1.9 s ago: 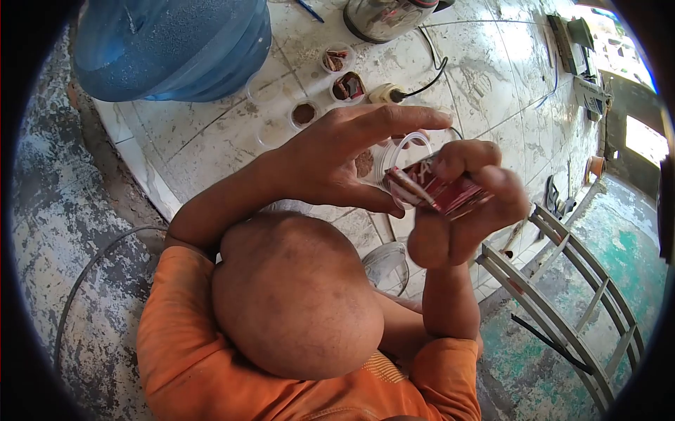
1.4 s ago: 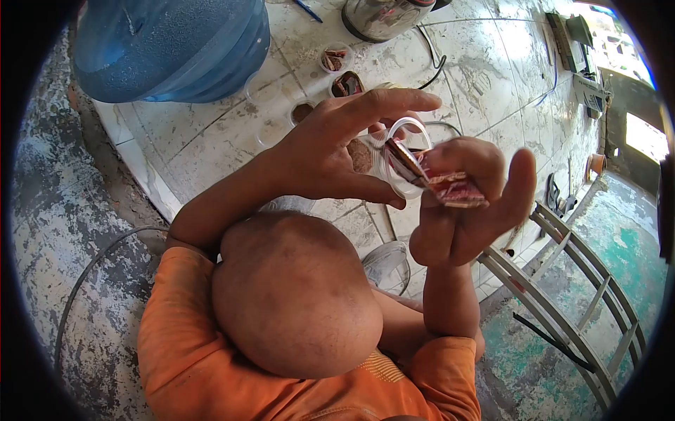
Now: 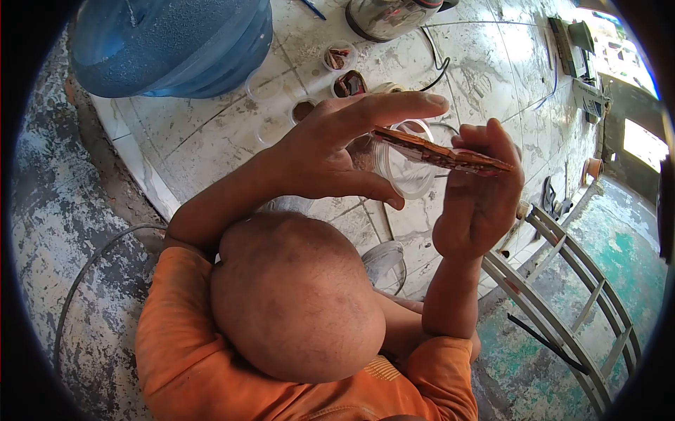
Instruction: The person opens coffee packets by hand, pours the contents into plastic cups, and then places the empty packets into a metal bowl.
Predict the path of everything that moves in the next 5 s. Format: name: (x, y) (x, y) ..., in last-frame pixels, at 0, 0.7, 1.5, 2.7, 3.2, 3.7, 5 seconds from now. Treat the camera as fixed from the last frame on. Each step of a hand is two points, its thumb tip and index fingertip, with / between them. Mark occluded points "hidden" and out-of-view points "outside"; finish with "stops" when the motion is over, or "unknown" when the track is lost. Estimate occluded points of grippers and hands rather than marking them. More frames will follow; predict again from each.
clear plastic cup: (401, 164) (400, 163) (412, 184) (409, 154) (409, 164) (404, 154) (398, 160)
red and black coffee packet: (443, 154) (429, 194) (440, 185) (434, 199) (417, 178) (469, 158) (436, 162)
left hand: (391, 212)/(434, 106) (399, 206)/(450, 142) (398, 215)/(450, 142) (398, 199)/(440, 131) (393, 205)/(438, 133) (379, 213)/(423, 94) (391, 213)/(433, 111)
right hand: (459, 164)/(486, 123) (442, 188)/(453, 164) (463, 176)/(464, 139) (465, 179)/(464, 157) (425, 184)/(441, 170) (442, 175)/(459, 157) (437, 161)/(442, 152)

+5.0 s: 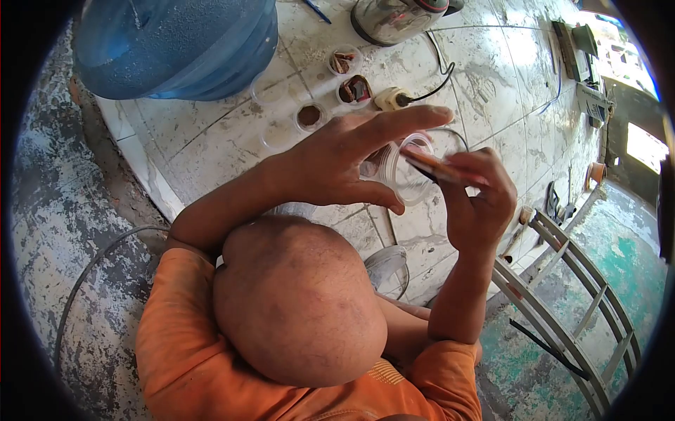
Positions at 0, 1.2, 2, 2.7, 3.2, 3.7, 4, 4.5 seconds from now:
clear plastic cup: (403, 168) (396, 153) (316, 35) (317, 56) (318, 62) (305, 59) stops
red and black coffee packet: (441, 168) (470, 147) (475, 139) (473, 141) (467, 140) (414, 122) (394, 131) (379, 145)
left hand: (395, 220)/(439, 118) (388, 207)/(410, 87) (324, 50)/(314, 5) (302, 63)/(302, 42) (310, 76)/(309, 37) (411, 153)/(404, 125) (378, 135)/(378, 133) (351, 131)/(356, 138)
right hand: (442, 168)/(447, 158) (471, 156)/(481, 135) (488, 147)/(490, 132) (486, 151)/(487, 135) (485, 149)/(482, 133) (433, 141)/(428, 128) (409, 144)/(409, 129) (414, 158)/(407, 153)

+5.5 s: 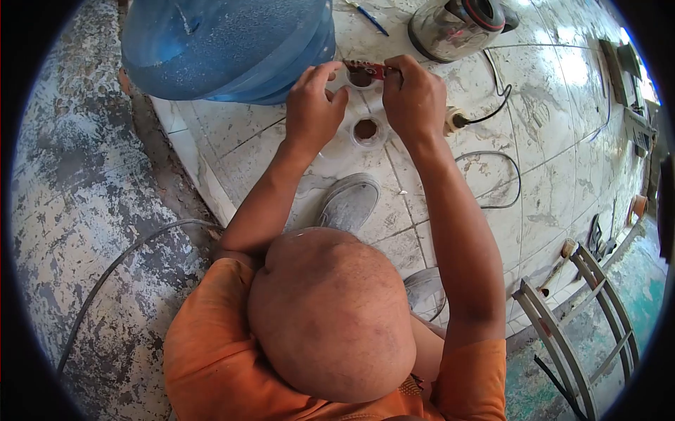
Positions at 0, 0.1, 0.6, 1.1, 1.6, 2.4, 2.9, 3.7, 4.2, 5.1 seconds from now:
red and black coffee packet: hidden hidden hidden hidden hidden (569, 389) (568, 381) (537, 381) (534, 417) (562, 398)
red and black coffee packet: hidden hidden hidden hidden hidden (563, 377) (550, 375) (529, 382) (523, 420) (571, 396)
left hand: (344, 88)/(339, 66) (343, 92)/(339, 69) (349, 100)/(347, 75) (350, 105)/(354, 85) (482, 258)/(504, 254) (537, 409)/(579, 396) (552, 399)/(565, 386) (538, 377)/(552, 369) (542, 411)/(544, 416) (586, 385)/(591, 385)
right hand: (392, 70)/(390, 68) (386, 67)/(386, 67) (361, 78)/(363, 80) (448, 287)/(456, 274) (399, 381)/(403, 378) (577, 388)/(585, 380) (577, 373)/(579, 368) (549, 380)/(544, 381) (524, 419)/(533, 406) (572, 404)/(569, 393)

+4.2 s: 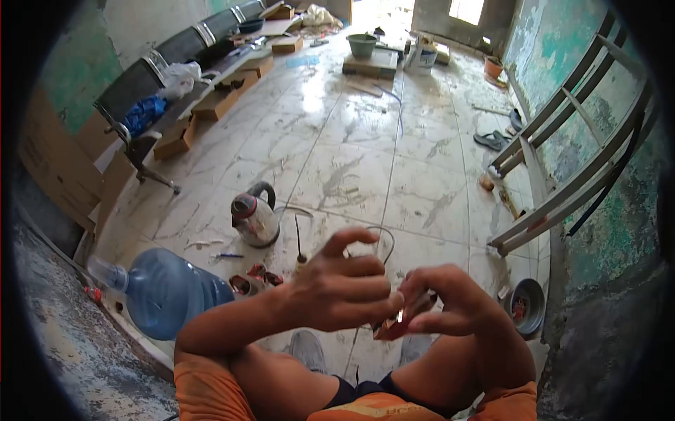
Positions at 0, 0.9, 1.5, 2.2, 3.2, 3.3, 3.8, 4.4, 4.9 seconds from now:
red and black coffee packet: (417, 309) (458, 258) (398, 282) (389, 271) (393, 288) (391, 289) (398, 281) (416, 283) (358, 296)
red and black coffee packet: (390, 324) (353, 274) (357, 285) (347, 287) (373, 296) (371, 300) (376, 300) (382, 299) (333, 305)
small torn packet corner: hidden hidden hidden hidden hidden hidden hidden (517, 226) (502, 292)
left hand: (385, 303)/(394, 301) (357, 253)/(364, 246) (388, 277)/(377, 273) (362, 221)/(375, 238) (385, 272)/(385, 264) (386, 274)/(383, 269) (392, 267)/(391, 262) (399, 286)/(383, 277) (342, 291)/(333, 277)
right hand: (403, 322)/(408, 307) (480, 237)/(469, 243) (407, 257)/(400, 256) (428, 280)/(421, 274) (400, 270)/(404, 270) (399, 272)/(402, 272) (408, 243)/(401, 254) (517, 215)/(508, 214) (529, 318)/(537, 320)

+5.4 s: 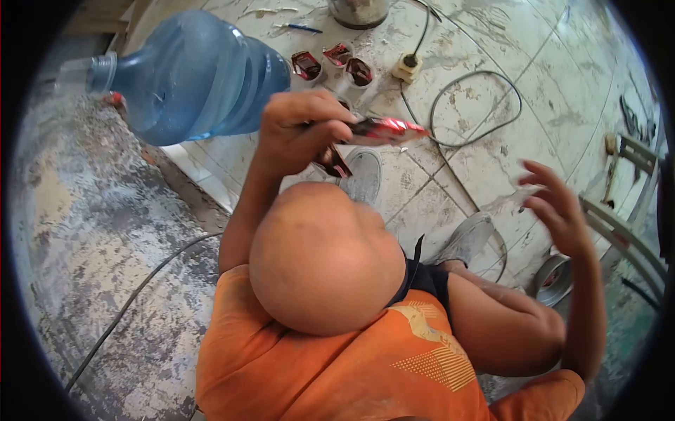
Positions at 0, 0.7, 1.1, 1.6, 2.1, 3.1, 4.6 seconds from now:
red and black coffee packet: (382, 131) (362, 112) (370, 104) (373, 107) (368, 111) (366, 116) (356, 126)
red and black coffee packet: (332, 162) (292, 169) (287, 167) (289, 159) (303, 163) (299, 149) (313, 173)
left hand: (350, 128)/(350, 121) (305, 141)/(303, 133) (282, 123)/(291, 125) (270, 117)/(283, 124) (302, 116)/(307, 119) (272, 108)/(289, 118) (329, 139)/(329, 134)
right hand: (531, 203)/(523, 162) (384, 109)/(375, 106) (391, 102)/(385, 98) (397, 106)/(390, 101) (392, 109)/(384, 104) (390, 112)/(382, 108) (384, 121)/(370, 117)

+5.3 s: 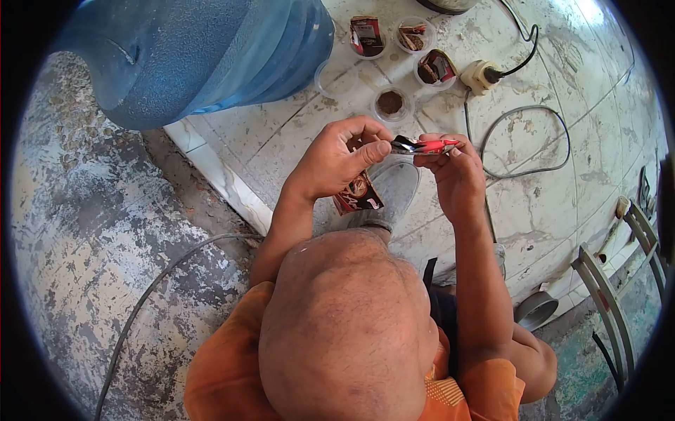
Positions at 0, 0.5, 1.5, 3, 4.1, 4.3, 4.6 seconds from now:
red and black coffee packet: (424, 145) (426, 129) hidden (591, 257) (612, 277) (626, 261) (618, 267)
red and black coffee packet: (358, 194) (348, 195) outside outside outside outside outside
left hand: (391, 151)/(387, 143) (385, 138)/(382, 121) unknown
right hand: (454, 149)/(438, 138) (463, 137)/(447, 123) unknown

